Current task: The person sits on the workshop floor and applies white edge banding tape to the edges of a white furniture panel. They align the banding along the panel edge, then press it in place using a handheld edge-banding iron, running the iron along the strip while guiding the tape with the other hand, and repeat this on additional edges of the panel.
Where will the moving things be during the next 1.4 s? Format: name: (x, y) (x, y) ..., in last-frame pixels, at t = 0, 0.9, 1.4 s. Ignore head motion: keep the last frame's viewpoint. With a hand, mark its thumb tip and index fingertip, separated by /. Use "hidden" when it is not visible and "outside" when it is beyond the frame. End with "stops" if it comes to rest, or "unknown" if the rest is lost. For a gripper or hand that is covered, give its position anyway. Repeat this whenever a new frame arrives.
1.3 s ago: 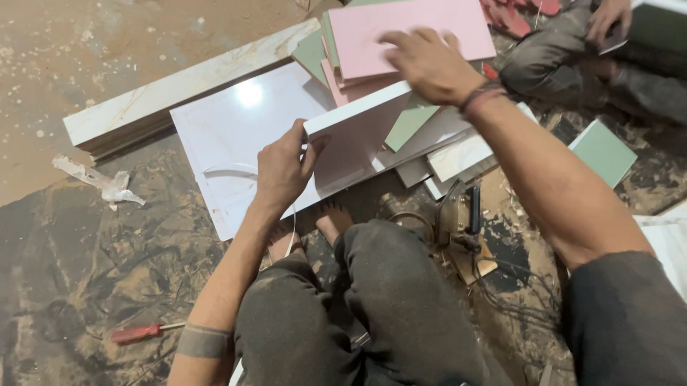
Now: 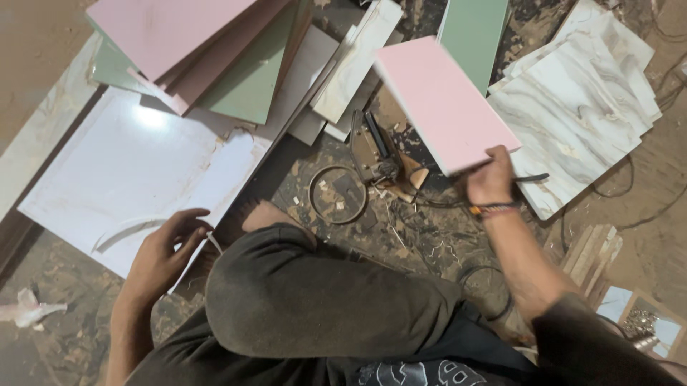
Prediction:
small pink panel with white edge banding: (447, 104) (435, 62) (435, 62)
left hand: (204, 230)/(205, 214) (220, 227)/(221, 213) outside/(5, 63)
right hand: (488, 144)/(484, 135) (368, 122)/(365, 122) outside

